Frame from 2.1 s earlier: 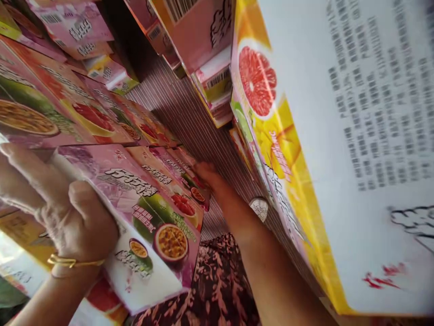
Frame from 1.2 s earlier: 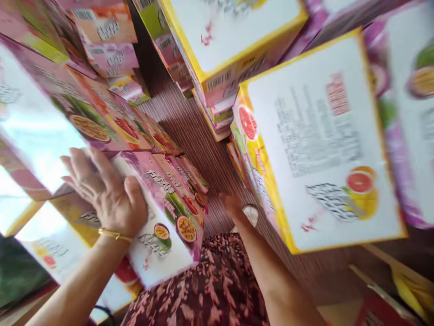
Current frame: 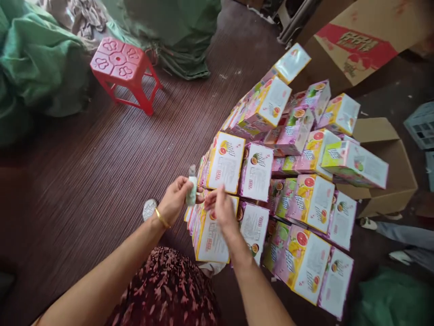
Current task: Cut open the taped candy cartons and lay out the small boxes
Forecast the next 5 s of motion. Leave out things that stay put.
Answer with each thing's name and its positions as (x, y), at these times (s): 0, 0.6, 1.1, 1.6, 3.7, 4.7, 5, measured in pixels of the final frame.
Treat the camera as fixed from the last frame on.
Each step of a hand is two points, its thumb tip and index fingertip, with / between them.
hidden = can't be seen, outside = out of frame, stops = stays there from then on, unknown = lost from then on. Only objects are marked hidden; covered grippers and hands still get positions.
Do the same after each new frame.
small silver utility knife: (192, 187) (209, 144) (193, 165) (194, 174) (190, 182) hidden hidden
left hand: (196, 184)/(190, 187) (208, 143)/(208, 150) (193, 167)/(191, 174) (195, 172)/(192, 178) (189, 181)/(188, 184) (196, 203)/(195, 208) (193, 237)/(191, 241)
right hand: (223, 180)/(208, 194) (221, 150)/(225, 139) (220, 151)/(224, 140) (219, 151)/(223, 139) (216, 154)/(218, 141) (212, 213)/(213, 200) (210, 212)/(210, 200)

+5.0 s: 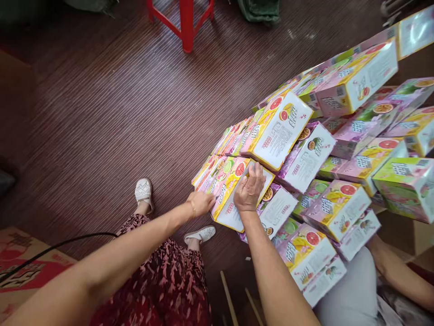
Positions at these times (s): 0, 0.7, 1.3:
left hand: (214, 198)/(207, 202) (198, 193)/(192, 197) unknown

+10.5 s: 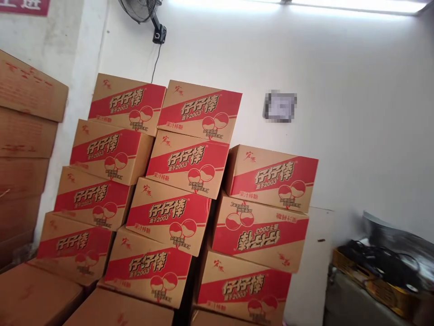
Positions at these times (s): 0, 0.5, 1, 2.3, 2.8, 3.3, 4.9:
small silver utility knife: hidden (235, 216) (223, 165) (220, 138) (221, 138) (219, 138) (229, 140)

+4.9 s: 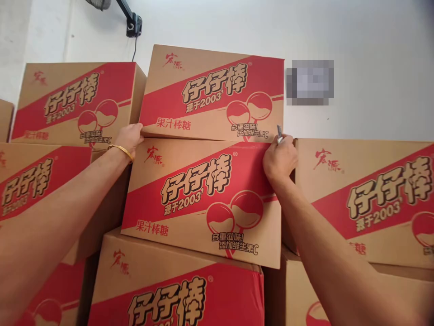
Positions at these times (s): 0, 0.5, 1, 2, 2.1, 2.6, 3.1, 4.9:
small silver utility knife: (279, 135) (283, 135) (294, 137) (318, 161) (316, 162) (312, 159) (303, 158) (285, 149)
brown and red candy carton: (214, 95) (215, 88) (212, 89) (268, 87) (271, 89) (279, 86) (281, 85) (230, 77)
right hand: (278, 139)/(280, 138) (283, 136)/(280, 136) (292, 136)/(286, 137) (321, 159)/(307, 160) (321, 159)/(307, 159) (317, 158)/(303, 158) (311, 159)/(298, 156) (286, 150)/(295, 139)

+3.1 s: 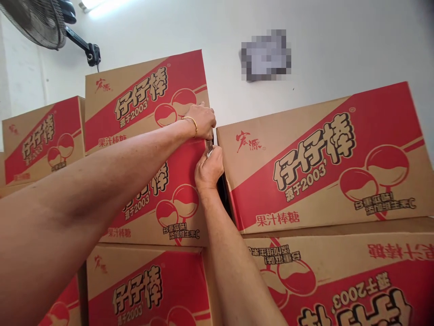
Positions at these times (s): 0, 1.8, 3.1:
small silver utility knife: (210, 149) (194, 145) (202, 132)
brown and red candy carton: (146, 100) (123, 103) (117, 115)
left hand: (214, 137)/(217, 128) (66, 146)/(72, 148) (102, 150)/(101, 147)
right hand: (211, 149)/(209, 148) (190, 146)/(201, 134) (191, 137)/(200, 125)

